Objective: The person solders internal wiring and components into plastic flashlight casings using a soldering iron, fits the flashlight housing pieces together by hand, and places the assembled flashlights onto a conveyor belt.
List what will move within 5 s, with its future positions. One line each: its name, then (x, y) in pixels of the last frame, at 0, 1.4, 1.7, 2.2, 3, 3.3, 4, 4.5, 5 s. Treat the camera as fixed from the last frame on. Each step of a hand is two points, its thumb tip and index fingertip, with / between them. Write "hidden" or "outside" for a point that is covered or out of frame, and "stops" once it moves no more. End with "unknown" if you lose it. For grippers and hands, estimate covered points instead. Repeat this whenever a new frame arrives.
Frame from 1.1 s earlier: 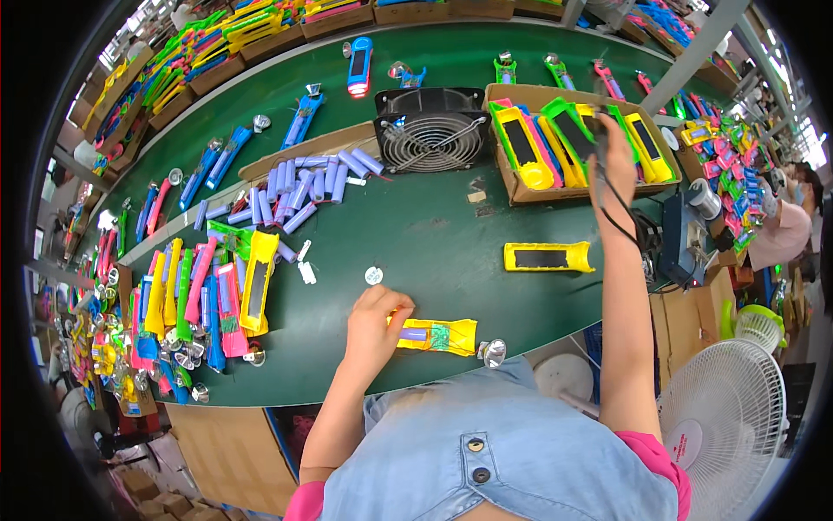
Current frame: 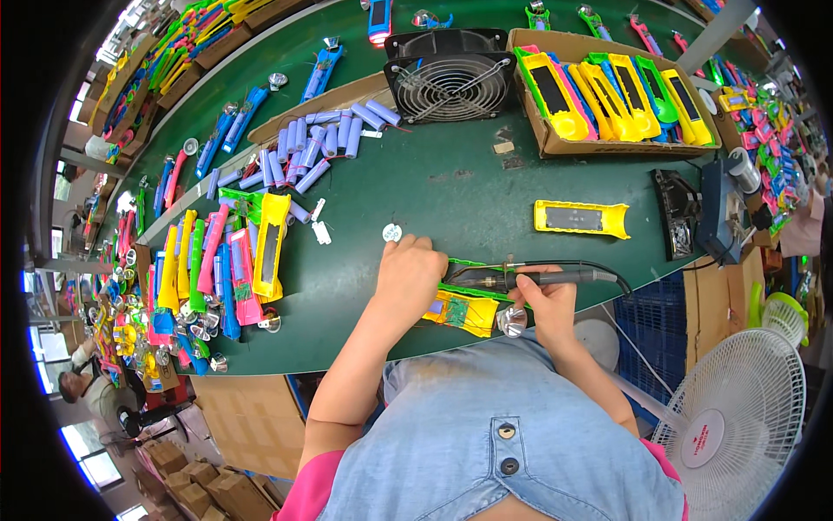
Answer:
soldering iron: (531, 277) (558, 286) (555, 286) (556, 284) (547, 283) (569, 272) (554, 273) (566, 289) (499, 291)
green flashlight casing with solar panel: (471, 276) (481, 278) (482, 279) (483, 279) (450, 268) stops
left hand: (435, 271)/(434, 275) (428, 271)/(429, 269) (429, 269)/(430, 271) (439, 281)/(439, 275) (459, 277)/(462, 276) (456, 275)/(460, 273) stops
right hand: (519, 277)/(521, 270) (538, 302)/(556, 276) (533, 308)/(547, 278) (532, 307)/(545, 276) (522, 294)/(531, 268) (562, 274)/(565, 263) (541, 275)/(544, 265) (551, 293)/(557, 277) (482, 332)/(496, 282)

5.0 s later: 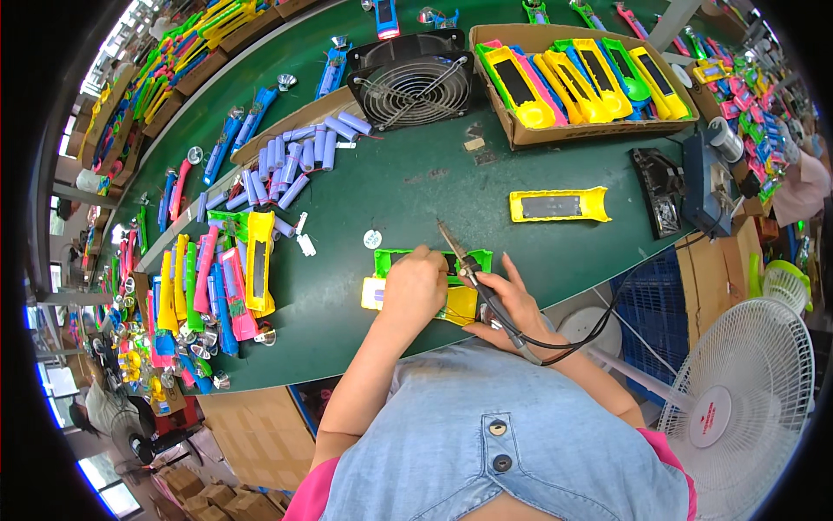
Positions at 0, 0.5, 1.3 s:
soldering iron: (482, 287) (528, 267) (603, 233)
green flashlight casing with solar panel: (435, 264) (443, 263) (292, 56)
yellow flashlight body with circuit board and reflector: (427, 300) (421, 281) (298, 54)
left hand: (439, 272)/(439, 269) (404, 301)/(397, 253) (306, 81)/(282, 79)
right hand: (470, 329)/(477, 278) (505, 290)/(519, 252) (594, 240)/(604, 218)

